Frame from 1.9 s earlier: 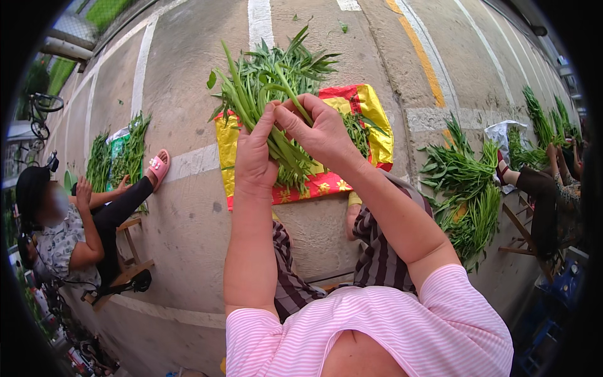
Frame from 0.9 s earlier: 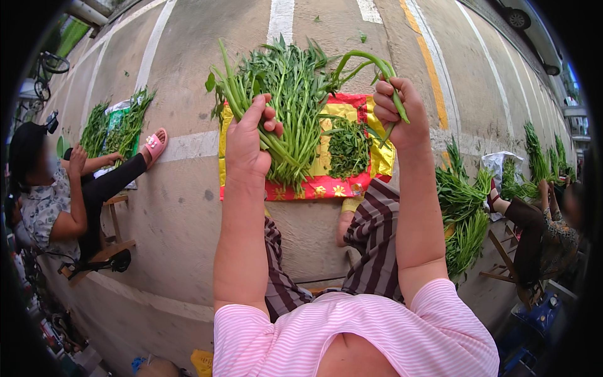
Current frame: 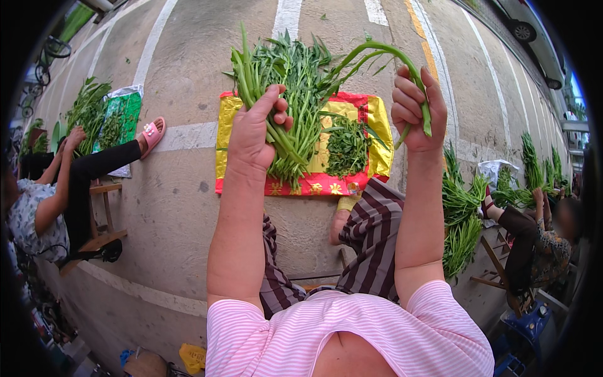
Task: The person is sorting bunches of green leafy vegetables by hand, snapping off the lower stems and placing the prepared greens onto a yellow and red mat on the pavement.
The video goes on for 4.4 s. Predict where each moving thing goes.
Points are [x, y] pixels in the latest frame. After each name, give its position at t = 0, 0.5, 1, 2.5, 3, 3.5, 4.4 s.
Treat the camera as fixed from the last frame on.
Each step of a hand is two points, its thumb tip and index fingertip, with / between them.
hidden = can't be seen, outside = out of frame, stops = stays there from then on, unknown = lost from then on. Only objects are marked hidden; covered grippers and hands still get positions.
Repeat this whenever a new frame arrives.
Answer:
bunch of water spinach: [262, 111] [275, 111] [276, 100] [277, 106] [258, 105] [255, 104] [247, 90]
small bunch of water spinach stalks: [403, 64] [397, 66] [337, 74] [353, 73] [381, 71] [371, 65] [345, 66]
left hand: [274, 88]/[280, 88] [293, 91]/[296, 93] [280, 85]/[300, 85] [292, 97]/[291, 93] [268, 89]/[269, 90] [270, 88]/[268, 87] [274, 98]/[261, 87]
right hand: [424, 72]/[407, 71] [410, 72]/[388, 70] [333, 91]/[323, 94] [351, 85]/[343, 85] [386, 78]/[374, 76] [378, 80]/[363, 82] [357, 81]/[341, 93]

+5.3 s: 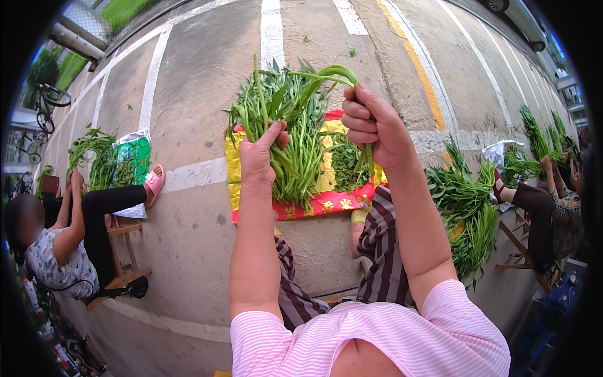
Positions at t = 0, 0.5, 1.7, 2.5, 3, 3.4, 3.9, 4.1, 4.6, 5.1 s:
bunch of water spinach: [259, 123] [257, 120] [272, 128] [249, 127] [301, 125] [332, 123] [312, 127] [318, 128] [323, 134] [316, 125]
small bunch of water spinach stalks: [351, 81] [372, 78] [383, 80] [394, 82] [386, 99] [361, 112] [379, 101] [385, 100] [373, 105] [344, 117]
left hand: [278, 124]/[273, 121] [275, 125]/[275, 121] [290, 137]/[287, 135] [269, 129]/[265, 126] [318, 128]/[315, 130] [353, 137]/[348, 136] [329, 126]/[328, 126] [340, 137]/[336, 133] [310, 117]/[336, 124] [314, 118]/[334, 115]
right hand: [361, 87]/[349, 98] [380, 80]/[371, 87] [391, 81]/[383, 88] [401, 83]/[394, 90] [379, 91]/[378, 96] [346, 113]/[344, 118] [370, 99]/[367, 102] [378, 95]/[373, 100] [365, 102]/[362, 111] [329, 128]/[334, 123]

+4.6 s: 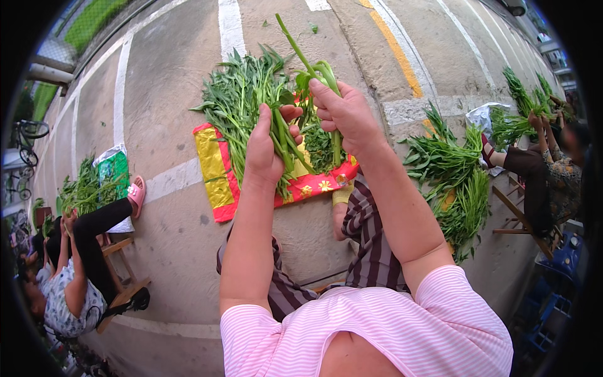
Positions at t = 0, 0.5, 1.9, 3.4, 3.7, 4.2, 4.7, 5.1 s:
bunch of water spinach: [278, 123] [269, 114] [239, 131] [225, 127] [243, 123] [245, 122] [241, 121] [207, 135]
small bunch of water spinach stalks: [325, 83] [298, 100] [343, 68] [334, 67] [326, 75] [284, 99] [300, 94] [329, 76]
left hand: [262, 106]/[291, 109] [265, 107]/[286, 100] [241, 117]/[246, 118] [215, 108]/[233, 99] [235, 108]/[251, 97] [259, 110]/[262, 106] [258, 113]/[263, 108] [206, 118]/[215, 117]
right hand: [315, 81]/[315, 91] [281, 116]/[288, 108] [350, 67]/[350, 76] [343, 68]/[341, 75] [327, 73]/[325, 81] [275, 114]/[277, 106] [289, 103]/[290, 101] [325, 80]/[317, 83]

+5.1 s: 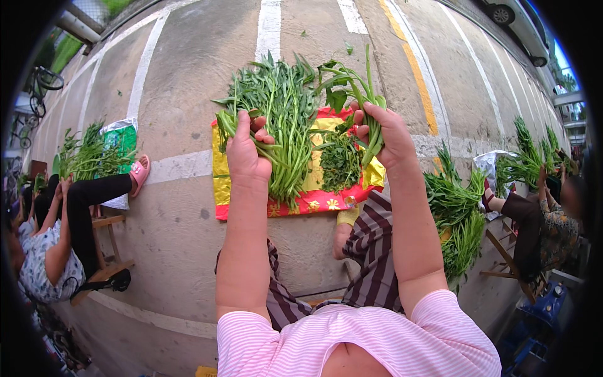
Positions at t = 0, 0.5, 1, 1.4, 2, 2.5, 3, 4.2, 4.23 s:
bunch of water spinach: [240, 130] [248, 122] [257, 119] [255, 118] [270, 120] [248, 116] [268, 119] [320, 134] [321, 133]
small bunch of water spinach stalks: [371, 102] [360, 101] [350, 109] [359, 104] [362, 104] [359, 109] [387, 103] [357, 115] [352, 116]
left hand: [243, 112]/[251, 114] [261, 110]/[269, 112] [288, 114]/[281, 109] [283, 122]/[281, 117] [287, 130]/[286, 129] [268, 118]/[267, 119] [291, 122]/[287, 119] [315, 119]/[333, 117] [314, 119]/[332, 116]
right hand: [367, 104]/[358, 105] [363, 107]/[355, 110] [345, 122]/[342, 122] [353, 117]/[352, 118] [361, 113]/[356, 116] [356, 118]/[352, 122] [393, 96]/[386, 101] [341, 120]/[340, 122] [337, 124]/[337, 122]

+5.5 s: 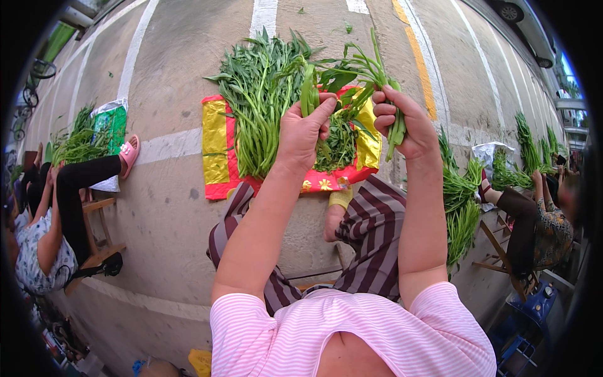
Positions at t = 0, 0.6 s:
small bunch of water spinach stalks: [383, 85] [366, 92]
right hand: [388, 87]/[380, 90] [369, 94]/[364, 102]

